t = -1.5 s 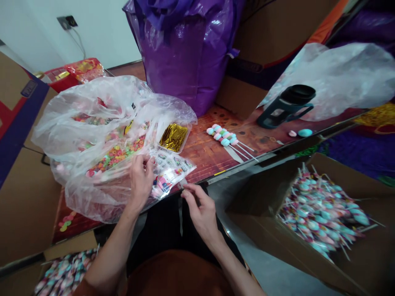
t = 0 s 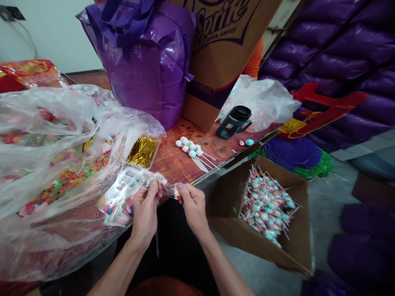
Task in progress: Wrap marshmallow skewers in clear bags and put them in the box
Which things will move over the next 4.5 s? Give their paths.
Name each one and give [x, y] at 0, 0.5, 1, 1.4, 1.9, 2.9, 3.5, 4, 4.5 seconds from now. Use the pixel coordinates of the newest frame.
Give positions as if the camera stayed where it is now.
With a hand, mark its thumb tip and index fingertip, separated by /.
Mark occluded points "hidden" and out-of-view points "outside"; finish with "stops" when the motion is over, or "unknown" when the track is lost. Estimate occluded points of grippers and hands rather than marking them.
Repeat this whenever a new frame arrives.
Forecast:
pastel marshmallow skewer: [192, 147] [193, 147] [188, 166] [181, 189] [164, 190] [99, 176] [109, 172] [121, 166] [144, 166]
clear printed wrapper bag: [165, 190] [165, 178] [153, 175] [156, 182] [161, 188] [97, 176] [107, 172] [119, 167] [143, 166]
gold twist tie: hidden hidden hidden hidden hidden hidden hidden [138, 166] [143, 183]
left hand: [159, 180]/[157, 187] [155, 170]/[152, 177] [140, 169]/[139, 174] [145, 174]/[144, 178] [157, 180]/[155, 181] [111, 193]/[114, 194] [113, 190]/[113, 192] [122, 181]/[120, 182] [143, 186]/[141, 186]
right hand: [179, 183]/[180, 200] [205, 156]/[203, 159] [203, 180]/[200, 181] [204, 200]/[200, 202] [185, 204]/[180, 201] [139, 181]/[138, 189] [138, 157]/[136, 161] [148, 157]/[153, 158] [150, 185]/[151, 184]

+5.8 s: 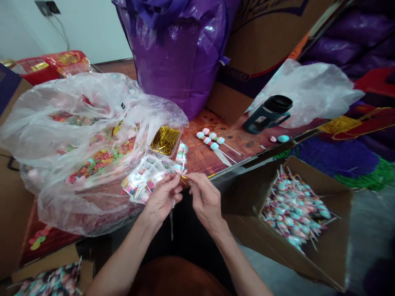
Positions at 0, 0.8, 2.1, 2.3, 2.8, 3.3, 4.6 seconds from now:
pastel marshmallow skewer: [181, 159] [215, 182] hidden hidden hidden hidden hidden
clear printed wrapper bag: [181, 159] [215, 182] hidden hidden hidden hidden hidden
clear printed wrapper bag: hidden hidden hidden hidden [145, 171] [176, 182] [192, 177]
left hand: [184, 177]/[180, 176] [203, 175]/[212, 201] [144, 168]/[143, 172] [145, 170]/[146, 169] [145, 165]/[145, 167] [167, 173]/[165, 181] [186, 166]/[181, 174]
right hand: [191, 182]/[182, 180] [220, 186]/[216, 191] [210, 193]/[208, 189] [200, 194]/[199, 191] [180, 197]/[179, 190] [186, 179]/[185, 183] [209, 173]/[208, 191]

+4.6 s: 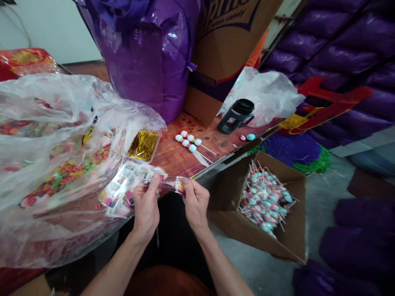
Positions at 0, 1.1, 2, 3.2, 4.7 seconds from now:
pastel marshmallow skewer: [186, 143] [194, 164] [171, 184] [152, 176] [118, 160]
clear printed wrapper bag: [168, 183] [156, 167] [160, 178] [152, 176] [117, 160]
left hand: [160, 173]/[157, 181] [141, 160]/[139, 170] [147, 167]/[148, 170] [159, 177]/[164, 177] [119, 176]/[118, 180]
right hand: [184, 178]/[185, 195] [209, 179]/[206, 181] [192, 196]/[189, 201] [172, 196]/[170, 205] [146, 151]/[143, 154]

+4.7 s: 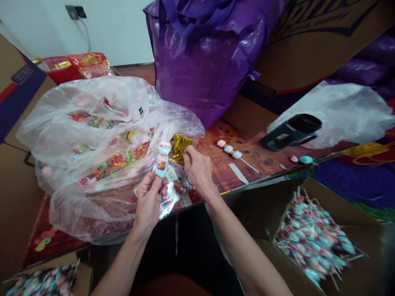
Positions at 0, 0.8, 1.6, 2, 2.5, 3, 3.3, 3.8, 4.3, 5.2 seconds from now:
pastel marshmallow skewer: [162, 160] [200, 172] [207, 180] [203, 178] [221, 185] [257, 212] [260, 217] hidden hidden hidden
clear printed wrapper bag: [162, 160] [200, 172] [207, 180] [203, 178] [221, 185] [257, 212] [260, 217] hidden hidden hidden
gold twist tie: hidden [192, 190] [197, 199] [201, 205] [216, 201] [274, 240] [267, 244] hidden hidden hidden
left hand: [164, 177]/[160, 179] [197, 192]/[192, 193] [201, 198]/[198, 199] [204, 200]/[193, 197] [219, 198]/[217, 200] [275, 242]/[266, 246] [267, 244]/[260, 242] [164, 186]/[164, 182] [162, 179]/[165, 178] [187, 186]/[181, 186]
right hand: [186, 155]/[181, 158] [198, 193]/[195, 198] [201, 200]/[203, 207] [207, 202]/[199, 202] [221, 208]/[214, 213] [281, 244]/[265, 247] [281, 253]/[265, 253] unknown

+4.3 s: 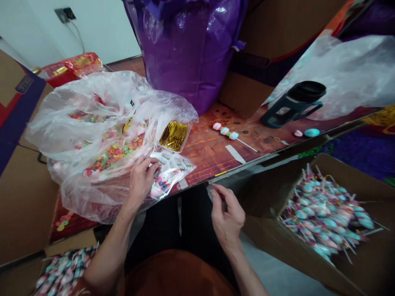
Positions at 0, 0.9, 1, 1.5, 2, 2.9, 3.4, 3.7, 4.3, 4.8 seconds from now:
pastel marshmallow skewer: [225, 131] [225, 131] [225, 131] [225, 131] [225, 131] [225, 130] [220, 168] [214, 173] [205, 177] [204, 181]
clear printed wrapper bag: hidden [177, 173] [182, 174] [195, 171] [199, 167] [186, 155] [181, 159] [178, 162] [176, 164] [174, 164]
left hand: [156, 165]/[160, 164] [174, 166]/[171, 168] [178, 169]/[180, 175] [190, 164]/[187, 172] [194, 160]/[186, 165] [176, 149]/[170, 155] [170, 152]/[167, 159] [167, 152]/[166, 159] [163, 153]/[163, 159] [158, 153]/[160, 160]
right hand: [215, 193]/[211, 187] [184, 175]/[185, 178] [191, 174]/[191, 178] [209, 169]/[211, 186] [213, 169]/[215, 180] [243, 142]/[239, 145] [246, 185]/[242, 187] [244, 191]/[240, 191] [230, 193]/[227, 196] [228, 195]/[227, 197]

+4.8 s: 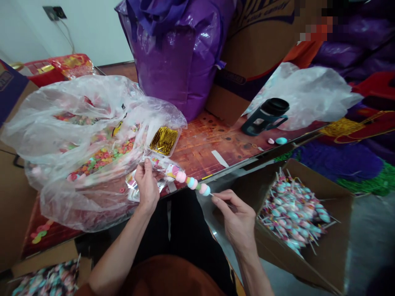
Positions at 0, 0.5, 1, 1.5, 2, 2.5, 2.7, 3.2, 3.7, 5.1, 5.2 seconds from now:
pastel marshmallow skewer: [192, 183] [198, 165] [191, 177] [187, 183] [185, 183] [181, 180] [178, 178] [177, 172] [174, 162] [134, 155] [136, 155]
clear printed wrapper bag: [164, 168] [163, 167] [160, 166] [161, 167] [166, 169] [171, 168] [171, 168] [176, 171] [174, 162] [133, 155] [135, 155]
left hand: [149, 157]/[151, 163] [149, 158]/[150, 165] [147, 156]/[148, 163] [145, 157]/[146, 161] [153, 158]/[154, 162] [173, 164]/[171, 165] [171, 163]/[172, 166] [179, 169]/[180, 171] [183, 174]/[185, 178] [136, 170]/[135, 175] [138, 169]/[137, 174]
right hand: [213, 197]/[213, 199] [214, 182]/[213, 185] [213, 194]/[212, 196] [210, 198]/[209, 200] [206, 198]/[205, 200] [198, 198]/[195, 200] [190, 198]/[188, 204] [185, 192]/[182, 199] [183, 194]/[180, 199] [157, 144]/[156, 149] [157, 140]/[155, 145]

